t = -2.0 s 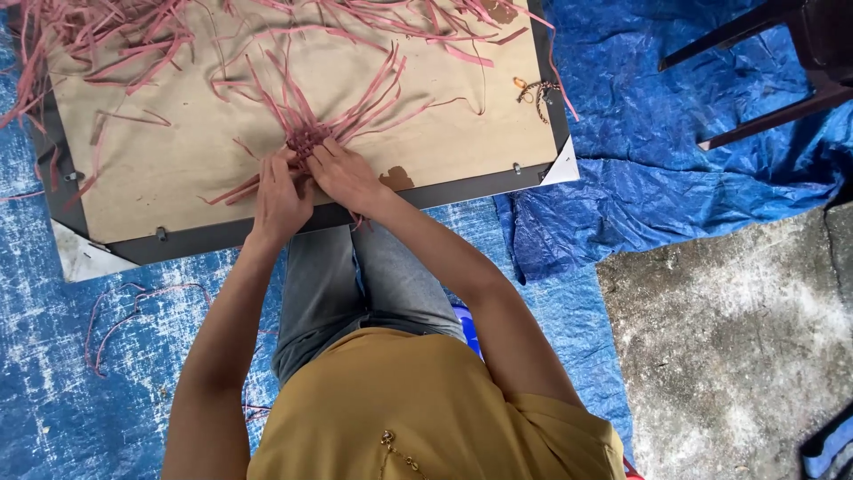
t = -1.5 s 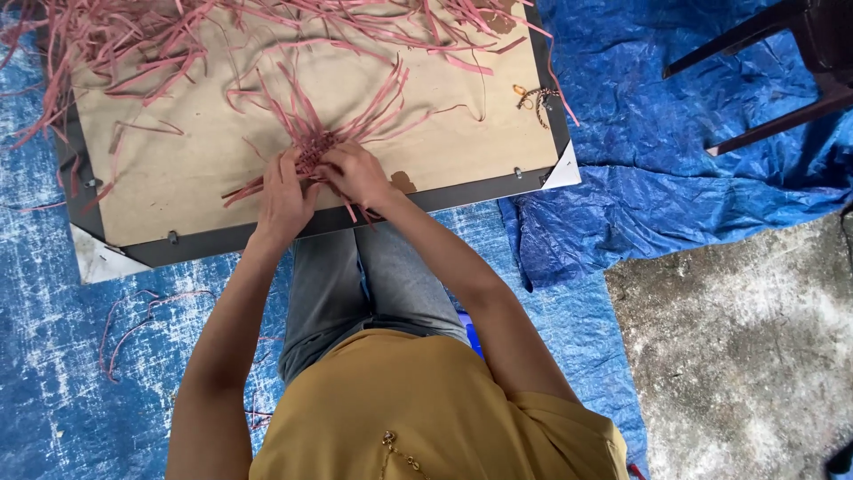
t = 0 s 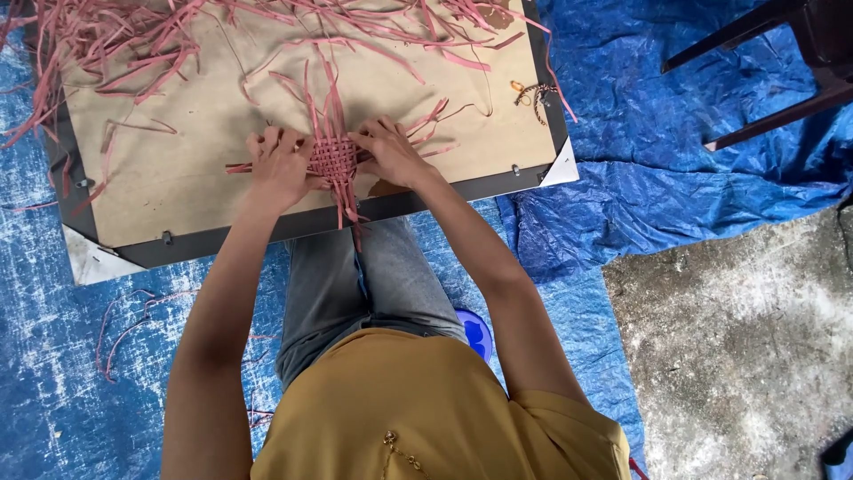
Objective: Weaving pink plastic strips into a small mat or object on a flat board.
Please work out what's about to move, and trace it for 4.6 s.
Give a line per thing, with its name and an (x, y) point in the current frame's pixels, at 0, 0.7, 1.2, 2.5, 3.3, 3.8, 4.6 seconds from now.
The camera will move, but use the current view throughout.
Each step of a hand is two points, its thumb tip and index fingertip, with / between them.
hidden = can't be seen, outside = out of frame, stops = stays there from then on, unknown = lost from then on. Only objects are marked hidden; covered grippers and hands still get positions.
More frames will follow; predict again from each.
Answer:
left hand: (325, 184)/(311, 143) (359, 189)/(332, 136) (356, 187)/(334, 137) (356, 190)/(329, 144) (358, 189)/(328, 143) (347, 186)/(333, 136) (350, 186)/(337, 140)
right hand: (357, 172)/(350, 141) (359, 172)/(354, 145) (365, 141)/(368, 145) (354, 140)/(356, 135) (348, 137)/(343, 130) (354, 135)/(348, 130) (342, 136)/(342, 134)

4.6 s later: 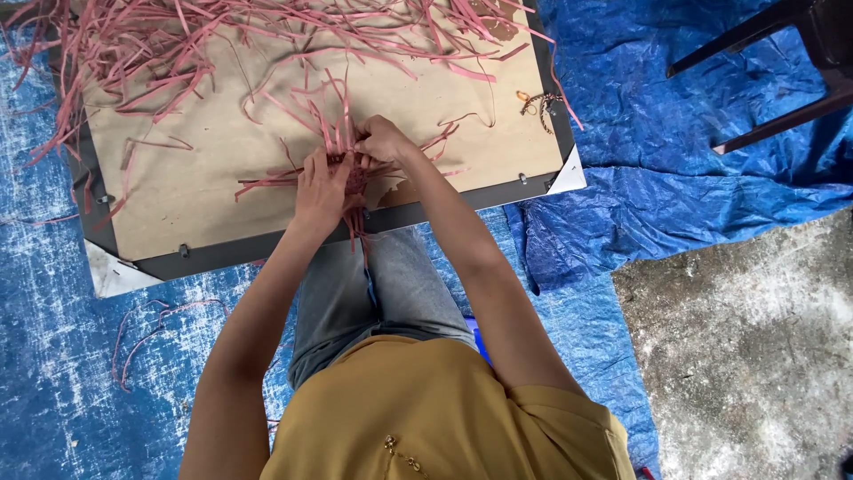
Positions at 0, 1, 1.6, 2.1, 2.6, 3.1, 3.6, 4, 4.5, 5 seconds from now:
left hand: (362, 199)/(349, 155) (364, 203)/(339, 150) (365, 202)/(341, 151) (368, 201)/(337, 150) (366, 205)/(333, 150) (360, 200)/(333, 149) (364, 204)/(328, 147) (370, 205)/(327, 136) (372, 205)/(325, 138) (370, 205)/(334, 152)
right hand: (353, 150)/(353, 148) (346, 151)/(348, 148) (351, 140)/(341, 130) (351, 147)/(342, 143) (340, 155)/(340, 143) (341, 155)/(342, 143) (338, 150)/(340, 138) (344, 148)/(338, 143) (339, 151)/(338, 145) (336, 136)/(343, 148)

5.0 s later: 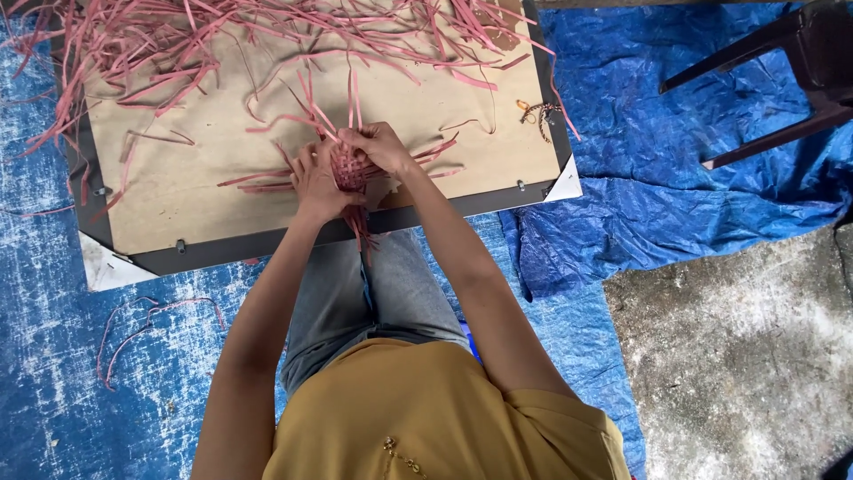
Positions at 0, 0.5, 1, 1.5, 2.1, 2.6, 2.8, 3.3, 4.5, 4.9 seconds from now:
right hand: (339, 133)/(345, 146) (341, 133)/(344, 144) (339, 140)/(346, 131) (344, 146)/(338, 132) (354, 133)/(342, 141) (355, 136)/(339, 136) (358, 139)/(341, 119) (353, 139)/(349, 138) (342, 147)/(341, 143) (343, 147)/(340, 142)

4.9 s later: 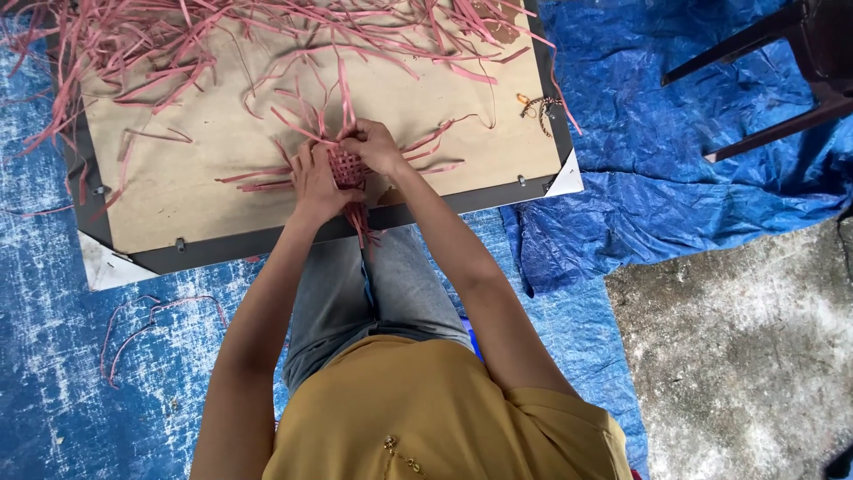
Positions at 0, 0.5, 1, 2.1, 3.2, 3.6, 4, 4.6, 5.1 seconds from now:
right hand: (343, 142)/(339, 136) (341, 143)/(340, 135) (344, 141)/(342, 138) (355, 141)/(362, 125) (336, 143)/(333, 139) (336, 143)/(332, 135) (329, 141)/(332, 135) (333, 139)/(335, 128) (340, 135)/(339, 133)

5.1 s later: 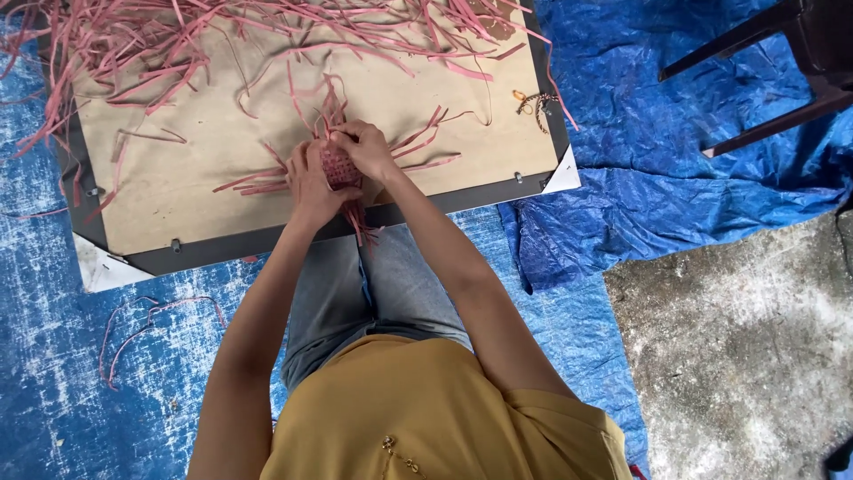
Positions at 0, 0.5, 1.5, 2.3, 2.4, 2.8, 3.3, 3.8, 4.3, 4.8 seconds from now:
left hand: (364, 193)/(325, 144) (364, 193)/(323, 143) (369, 191)/(323, 147) (361, 184)/(304, 131) (360, 186)/(306, 131) (364, 188)/(319, 145) (367, 188)/(308, 139) (364, 191)/(308, 137) (356, 184)/(304, 136) (332, 170)/(308, 144)
right hand: (332, 132)/(332, 130) (332, 136)/(327, 133) (327, 139)/(326, 129) (320, 131)/(325, 134) (321, 132)/(324, 134) (325, 136)/(322, 135) (327, 135)/(324, 139) (348, 142)/(330, 138) (339, 134)/(329, 144) (327, 129)/(329, 136)

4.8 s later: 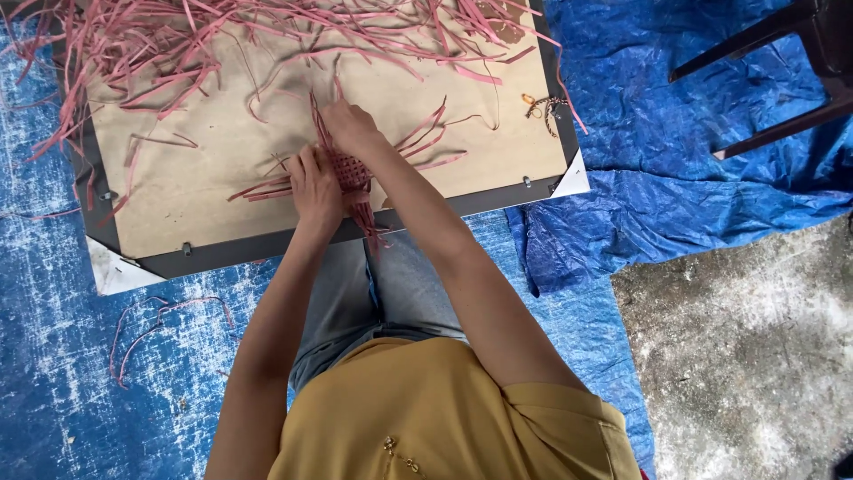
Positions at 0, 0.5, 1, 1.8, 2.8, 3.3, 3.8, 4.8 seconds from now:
left hand: (340, 173)/(316, 147) (328, 165)/(322, 146) (340, 160)/(324, 145) (325, 164)/(315, 149) (330, 169)/(332, 147) (351, 184)/(327, 147) (365, 197)/(340, 148) (350, 169)/(346, 146)
right hand: (335, 133)/(337, 139) (343, 145)/(343, 148) (365, 145)/(369, 150) (359, 140)/(359, 146) (361, 148)/(343, 148) (342, 133)/(341, 137) (371, 144)/(359, 148) (354, 143)/(364, 150)

